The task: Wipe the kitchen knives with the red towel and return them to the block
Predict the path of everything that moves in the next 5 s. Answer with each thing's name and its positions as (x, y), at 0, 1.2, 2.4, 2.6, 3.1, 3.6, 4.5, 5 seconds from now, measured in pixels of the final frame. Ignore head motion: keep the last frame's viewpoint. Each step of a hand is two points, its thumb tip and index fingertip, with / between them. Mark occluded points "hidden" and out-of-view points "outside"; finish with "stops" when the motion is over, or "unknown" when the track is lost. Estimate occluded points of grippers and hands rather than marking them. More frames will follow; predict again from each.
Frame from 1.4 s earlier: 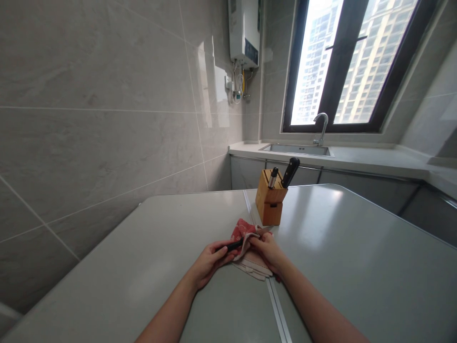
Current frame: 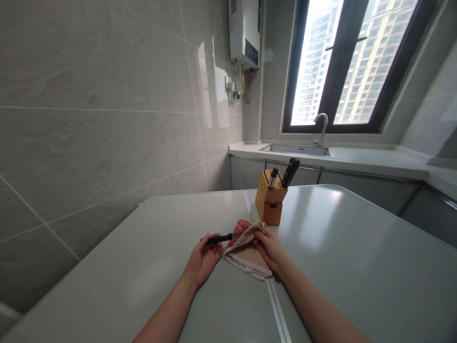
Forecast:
small black-handled knife: (231, 236) (227, 224) (249, 240) (249, 240) (250, 238) (247, 237) (250, 241) hidden
left hand: (211, 235)/(216, 235) (209, 236)/(214, 231) (236, 257)/(241, 251) (237, 258)/(242, 251) (235, 252)/(240, 252) (234, 251)/(238, 254) (236, 254)/(243, 250) unknown
right hand: (255, 231)/(257, 230) (254, 231)/(254, 231) (246, 244)/(245, 240) (246, 243)/(246, 242) (247, 241)/(246, 240) (247, 239)/(246, 238) (246, 244)/(245, 241) (247, 240)/(246, 240)

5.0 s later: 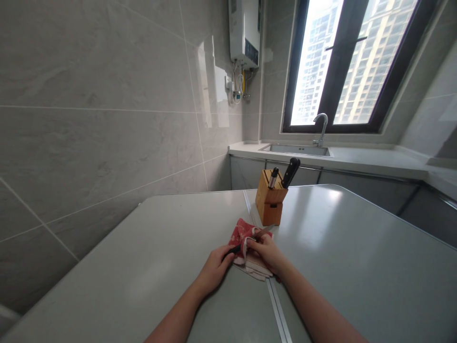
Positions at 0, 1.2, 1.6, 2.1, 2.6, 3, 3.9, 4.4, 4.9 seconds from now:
small black-handled knife: hidden (249, 240) (247, 238) (245, 237) (245, 235) (247, 242) (245, 235) (239, 230) (248, 238)
right hand: (247, 240)/(246, 240) (248, 239)/(246, 240) (248, 239)/(245, 237) (247, 239)/(246, 237) (246, 241)/(245, 237) (247, 239)/(246, 241) (247, 238)/(245, 238) (246, 239)/(246, 242) (241, 247)/(241, 248)

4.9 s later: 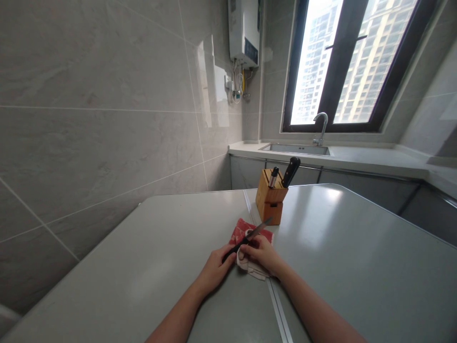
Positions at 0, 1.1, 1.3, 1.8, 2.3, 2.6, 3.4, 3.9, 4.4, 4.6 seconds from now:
small black-handled knife: (248, 238) (253, 236) (254, 236) (255, 234) stops
left hand: (237, 252)/(243, 251) (241, 260)/(244, 260) (240, 258)/(243, 260) (238, 255)/(243, 254) (230, 246)/(233, 262) (233, 247)/(234, 262) (241, 263)/(235, 266) (243, 266)/(234, 264) (242, 261)/(236, 263) (241, 260)/(239, 261)
right hand: (242, 246)/(241, 248) (242, 254)/(243, 248) (242, 251)/(244, 244) (247, 239)/(246, 235) (251, 236)/(249, 236) (251, 234)/(250, 237) (244, 249)/(245, 243) (240, 260)/(239, 251) (240, 255)/(240, 251) (241, 250)/(241, 246)

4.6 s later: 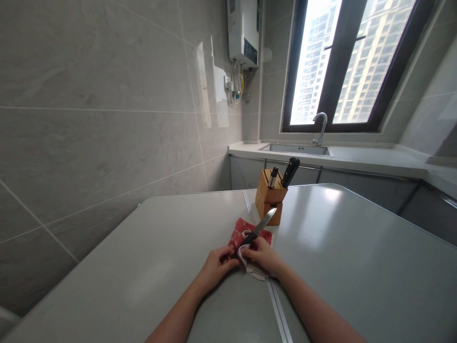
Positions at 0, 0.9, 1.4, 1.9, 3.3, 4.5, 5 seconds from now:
left hand: (240, 260)/(238, 262) (237, 254)/(240, 259) (232, 249)/(234, 268) (231, 249)/(232, 269) (235, 251)/(234, 270) stops
right hand: (240, 251)/(241, 246) (250, 235)/(247, 232) (250, 235)/(248, 232) (246, 244)/(245, 241) (248, 239)/(245, 235) (242, 260)/(240, 250) (241, 261)/(240, 252)

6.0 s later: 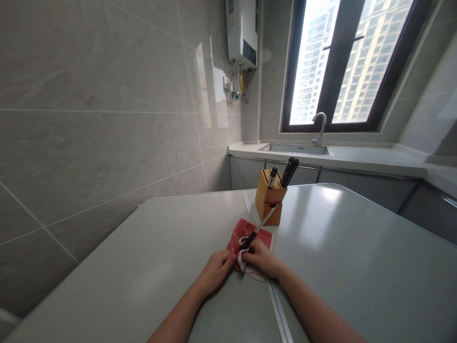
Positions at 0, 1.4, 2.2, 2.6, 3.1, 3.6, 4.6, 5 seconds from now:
small black-handled knife: (256, 232) (255, 232) (255, 233) (255, 233) (254, 235) (249, 233) (246, 231) (246, 229)
left hand: (236, 253)/(238, 268) (235, 251)/(237, 270) (233, 249)/(232, 269) (234, 252)/(236, 270) (238, 258)/(236, 268) (241, 265)/(230, 267) (243, 271)/(231, 270) (243, 269)/(238, 266)
right hand: (241, 257)/(239, 257) (246, 242)/(244, 241) (250, 236)/(249, 233) (249, 238)/(247, 234) (246, 244)/(244, 240) (242, 247)/(241, 248) (238, 260)/(236, 256) (237, 261)/(236, 255)

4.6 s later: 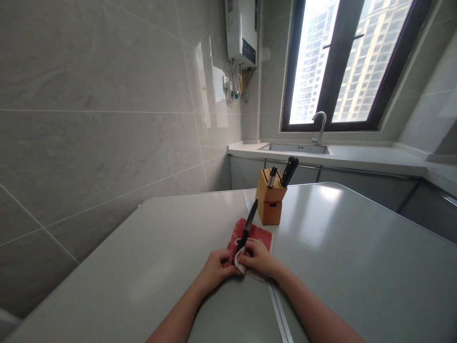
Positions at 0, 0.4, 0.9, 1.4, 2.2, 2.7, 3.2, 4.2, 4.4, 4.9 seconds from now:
small black-handled knife: (246, 231) (246, 229) (249, 229) (250, 229) (238, 219) (243, 223) (250, 229) (257, 236) (255, 234) (251, 234)
left hand: (243, 271)/(231, 269) (243, 269)/(238, 266) (242, 263)/(238, 263) (236, 252)/(240, 259) (226, 241)/(230, 249) (227, 242)/(231, 249) (231, 247)/(234, 254) (235, 251)/(239, 254) (232, 248)/(235, 257) (227, 242)/(229, 255)
right hand: (238, 259)/(236, 256) (237, 261)/(236, 255) (237, 257)/(236, 250) (238, 251)/(237, 248) (237, 259)/(236, 245) (239, 253)/(237, 243) (241, 250)/(240, 237) (241, 247)/(241, 245) (244, 241)/(244, 241) (249, 234)/(246, 235)

